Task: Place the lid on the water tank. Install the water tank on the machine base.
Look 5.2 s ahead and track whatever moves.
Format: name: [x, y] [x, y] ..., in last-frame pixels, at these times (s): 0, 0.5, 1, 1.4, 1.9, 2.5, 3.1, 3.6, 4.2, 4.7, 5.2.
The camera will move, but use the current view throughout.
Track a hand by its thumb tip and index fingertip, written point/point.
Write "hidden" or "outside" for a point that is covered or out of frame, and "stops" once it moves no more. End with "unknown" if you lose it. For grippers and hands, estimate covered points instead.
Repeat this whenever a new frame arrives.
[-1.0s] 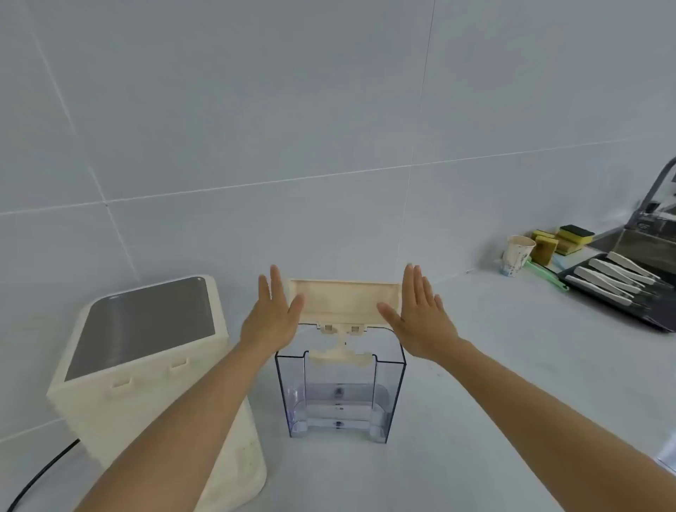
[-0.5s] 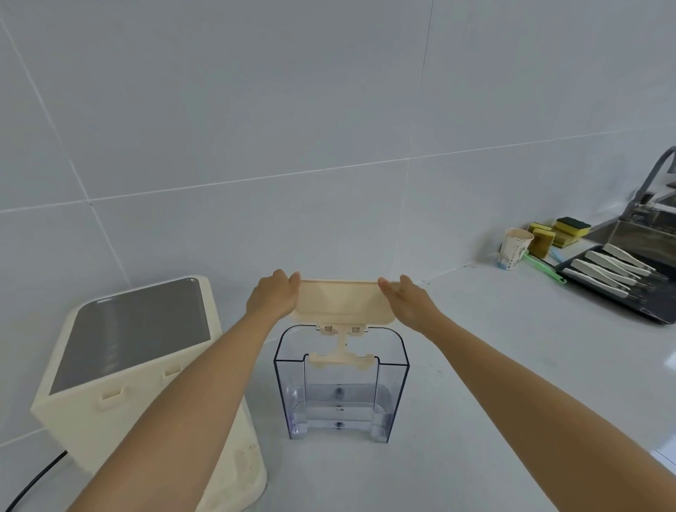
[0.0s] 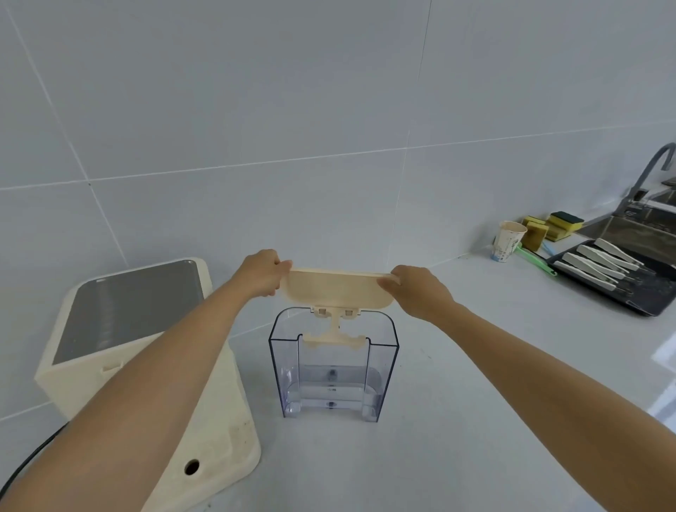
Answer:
cream plastic tank lid: [338, 290] [333, 315] [333, 324] [333, 324] [331, 323] [347, 332] [349, 334] [345, 334] [323, 340] stops
clear plastic water tank: [334, 369] [334, 369] [334, 369] [334, 369] [333, 374] [347, 391] [349, 403] [347, 418] [331, 394] [329, 396] [325, 397]
left hand: [288, 259]/[279, 274] [284, 311]/[276, 318] [280, 342]/[270, 331] [295, 339]/[254, 331] [313, 322]/[285, 349] [324, 307]/[319, 310] [346, 319]/[325, 297] [381, 363]/[362, 329] [331, 366]/[323, 327] [294, 371]/[283, 330] [302, 390]/[259, 338]
right hand: [385, 275]/[401, 292] [388, 318]/[379, 317] [389, 332]/[384, 331] [366, 310]/[380, 288] [349, 322]/[367, 326] [349, 351]/[374, 353] [355, 297]/[372, 307] [313, 302]/[314, 289] [330, 302]/[338, 301] [352, 319]/[368, 326] [362, 358]/[389, 306]

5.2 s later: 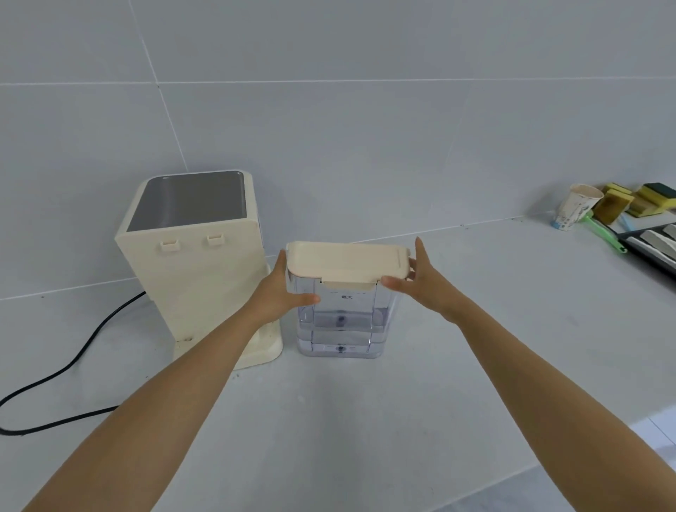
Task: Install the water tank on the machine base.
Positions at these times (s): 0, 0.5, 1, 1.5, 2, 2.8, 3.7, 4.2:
cream plastic tank lid: [348, 261] [343, 256] [339, 252] [278, 196] [187, 178] [191, 207] [203, 242] [203, 244]
clear plastic water tank: [343, 315] [340, 309] [337, 308] [282, 275] [193, 262] [195, 278] [209, 304] [211, 308]
left hand: [321, 296]/[291, 248] [321, 311]/[300, 270] [315, 309]/[294, 265] [250, 276]/[235, 239] [160, 263]/[132, 221] [163, 283]/[151, 247] [177, 311]/[160, 268] [179, 312]/[159, 272]
right hand: [379, 278]/[417, 240] [363, 317]/[380, 278] [361, 312]/[377, 287] [314, 272]/[330, 251] [230, 259]/[236, 238] [228, 277]/[246, 249] [237, 303]/[254, 272] [238, 305]/[255, 275]

